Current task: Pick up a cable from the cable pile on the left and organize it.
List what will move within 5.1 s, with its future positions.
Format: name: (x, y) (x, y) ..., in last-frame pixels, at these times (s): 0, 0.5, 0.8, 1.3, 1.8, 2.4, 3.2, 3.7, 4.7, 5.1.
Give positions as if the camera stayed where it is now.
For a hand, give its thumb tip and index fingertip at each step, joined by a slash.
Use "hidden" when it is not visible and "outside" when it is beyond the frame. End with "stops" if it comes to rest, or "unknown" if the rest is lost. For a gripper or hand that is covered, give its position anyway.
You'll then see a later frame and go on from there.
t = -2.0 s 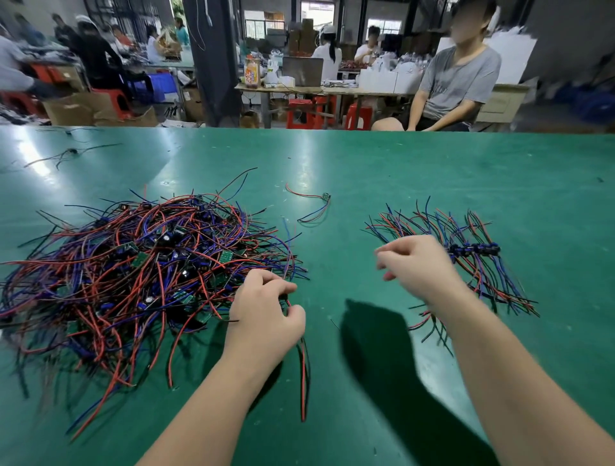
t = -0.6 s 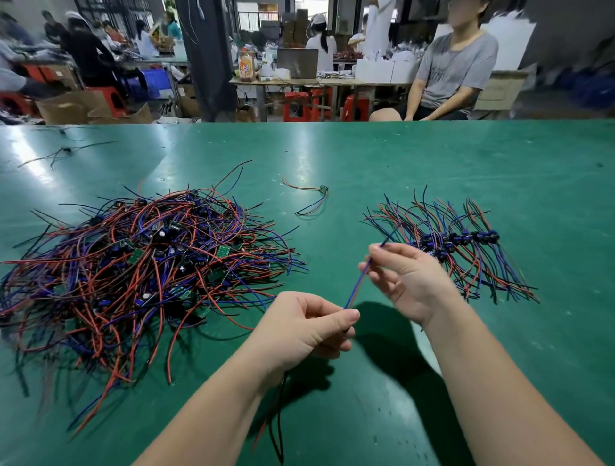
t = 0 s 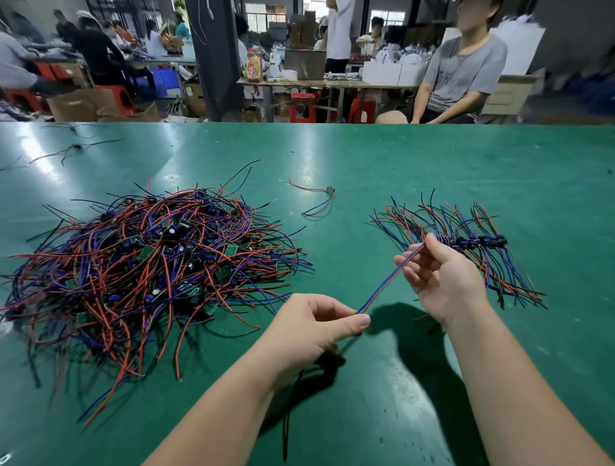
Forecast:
small circuit module with red, blue and black wires: (354, 317) (327, 260) (353, 255) (352, 312) (371, 337) (358, 329) (342, 273) (472, 246) hidden hidden
small circuit module with red, blue and black wires: hidden hidden hidden hidden hidden hidden hidden hidden (306, 286) (328, 284)
left hand: (374, 321)/(365, 329) (318, 257)/(328, 257) (357, 290)/(347, 274) (360, 313)/(356, 320) (380, 336)/(372, 342) (366, 332)/(353, 335) (329, 298)/(345, 270) (283, 288)/(290, 263) (297, 272)/(306, 265) (373, 304)/(377, 283)
right hand: (427, 235)/(413, 248) (333, 282)/(321, 259) (359, 254)/(350, 245) (354, 283)/(353, 288) (399, 244)/(398, 250) (425, 229)/(429, 236) (339, 280)/(343, 270) (467, 252)/(472, 249) (285, 314)/(280, 290) (331, 272)/(328, 266)

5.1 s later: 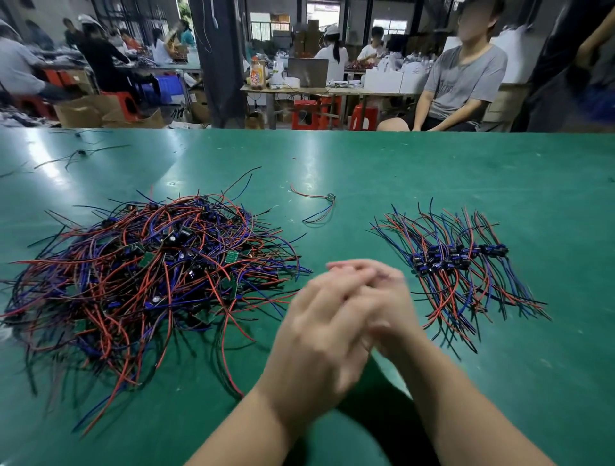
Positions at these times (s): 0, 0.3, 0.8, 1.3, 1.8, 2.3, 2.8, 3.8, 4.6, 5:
small circuit module with red, blue and black wires: (327, 293) (344, 291) (313, 271) (342, 301) (355, 326) (359, 344) (299, 259) (342, 297) (350, 337) (315, 289)
left hand: (373, 315)/(377, 294) (336, 289)/(323, 273) (310, 269)/(322, 279) (341, 293)/(343, 315) (368, 332)/(358, 343) (374, 357)/(357, 361) (299, 264)/(305, 252) (360, 311)/(358, 316) (362, 363)/(339, 358) (329, 293)/(325, 299)
right hand: (331, 281)/(328, 275) (351, 268)/(354, 259) (350, 264)/(361, 294) (337, 281)/(330, 290) (374, 265)/(379, 271) (420, 251)/(423, 259) (347, 287)/(349, 272) (339, 289)/(336, 290) (399, 247)/(402, 254) (332, 274)/(336, 276)

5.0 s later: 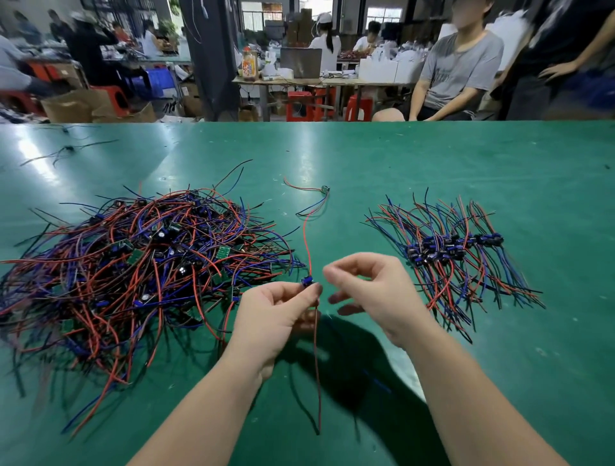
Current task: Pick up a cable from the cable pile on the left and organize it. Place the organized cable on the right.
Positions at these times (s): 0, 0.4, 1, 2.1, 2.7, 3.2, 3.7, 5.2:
small circuit module with red, blue and black wires: (307, 282) (330, 260) (477, 228) (365, 287) (371, 265) (344, 276) (333, 266) (315, 170)
single blue wire: hidden hidden (353, 358) hidden (330, 280) (329, 327) (314, 333) (303, 194)
left hand: (322, 287)/(318, 293) (319, 302)/(330, 263) (324, 300)/(338, 274) (315, 308)/(313, 300) (320, 281)/(319, 292) (328, 281)/(330, 293) (321, 277)/(323, 289) unknown
right hand: (324, 267)/(328, 270) (323, 272)/(331, 261) (473, 231)/(482, 226) (350, 304)/(371, 289) (366, 281)/(378, 269) (350, 284)/(361, 276) (318, 273)/(336, 256) (172, 226)/(181, 229)

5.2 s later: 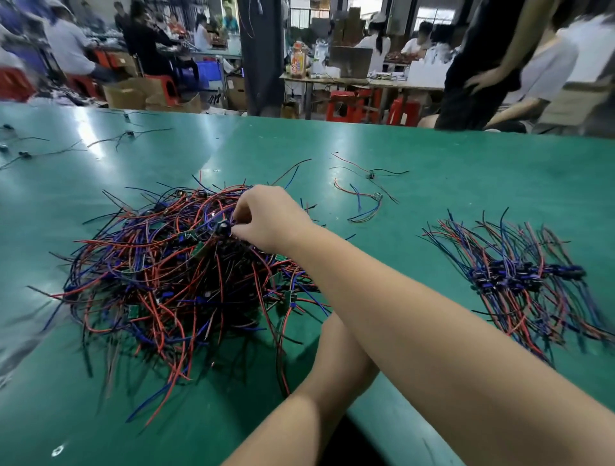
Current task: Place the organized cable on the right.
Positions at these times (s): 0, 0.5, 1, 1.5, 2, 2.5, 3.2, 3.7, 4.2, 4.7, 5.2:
small circuit module with red and black wires: (224, 230) (234, 230) (328, 149) (419, 262) (371, 292) (364, 280) (376, 199) stops
small circuit module with red, blue and black wires: hidden hidden (201, 248) (201, 248) (201, 248) (201, 248) (201, 248) (195, 247) (353, 148) (448, 275) (434, 309)
right hand: (238, 223)/(244, 226) (239, 237)/(235, 222) (319, 145)/(325, 147) (435, 267)/(438, 256) (401, 304)/(396, 288) (375, 298)/(394, 295) (274, 248)/(259, 236) (210, 243)/(198, 241) (357, 138)/(349, 148) (454, 269)/(444, 273) (433, 309)/(415, 292)

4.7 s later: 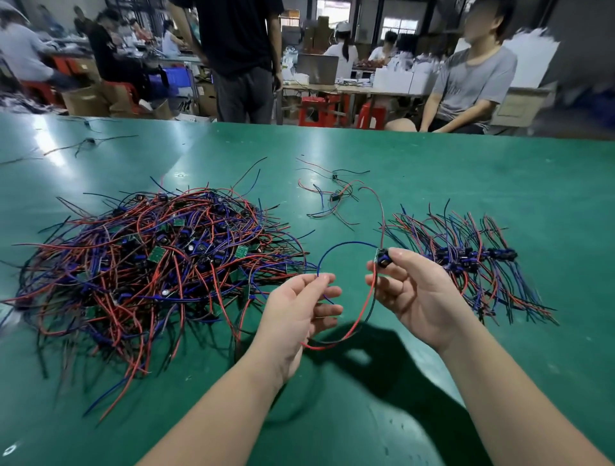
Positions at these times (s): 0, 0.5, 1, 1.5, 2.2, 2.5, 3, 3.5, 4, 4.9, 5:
small circuit module with red, blue and black wires: (382, 258) (370, 287) (360, 291) (371, 307) (362, 335) (360, 339) (359, 319) (335, 279) (374, 247) (366, 317) (370, 322)
left hand: (327, 276)/(332, 278) (292, 253)/(299, 254) (364, 310)/(352, 310) (379, 327)/(364, 334) (372, 333)/(364, 340) (378, 335)/(368, 344) (361, 304)/(365, 316) (325, 266)/(336, 276) (384, 315)/(377, 297) (360, 312)/(376, 335) (364, 317)/(379, 340)
right hand: (388, 252)/(382, 256) (370, 288)/(356, 274) (365, 287)/(362, 273) (371, 283)/(360, 268) (399, 264)/(401, 263) (407, 255)/(405, 263) (417, 246)/(410, 252) (347, 291)/(343, 274) (386, 254)/(374, 258) (379, 270)/(380, 275) (408, 255)/(406, 259)

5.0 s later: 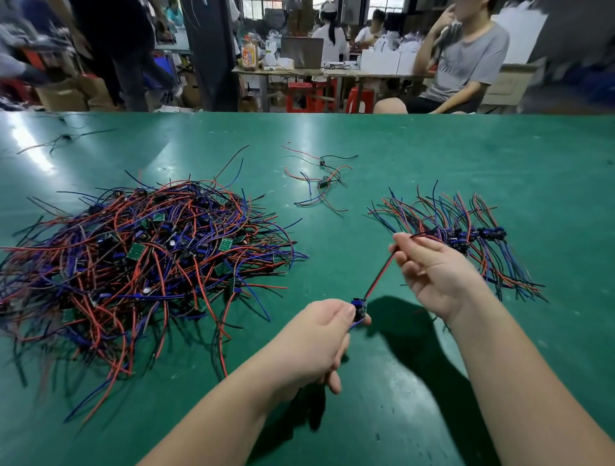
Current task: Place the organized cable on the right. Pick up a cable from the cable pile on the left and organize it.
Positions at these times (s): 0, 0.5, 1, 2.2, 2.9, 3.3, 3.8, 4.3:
small circuit module with red, blue and black wires: (358, 308) (354, 311) (356, 316) (475, 232) hidden hidden hidden hidden
small circuit module with red, blue and black wires: hidden hidden hidden hidden hidden (295, 260) (326, 303) (355, 268)
left hand: (352, 303)/(368, 326) (351, 307)/(358, 326) (350, 308)/(352, 326) (345, 291)/(359, 283) (261, 283)/(255, 275) (299, 263)/(308, 251) (335, 278)/(322, 250) (343, 287)/(341, 285)
right hand: (395, 238)/(393, 242) (413, 227)/(422, 239) (417, 241)/(425, 253) (473, 230)/(478, 224) (469, 257)/(433, 220) (304, 296)/(293, 279) (326, 284)/(318, 276) (357, 248)/(357, 245)

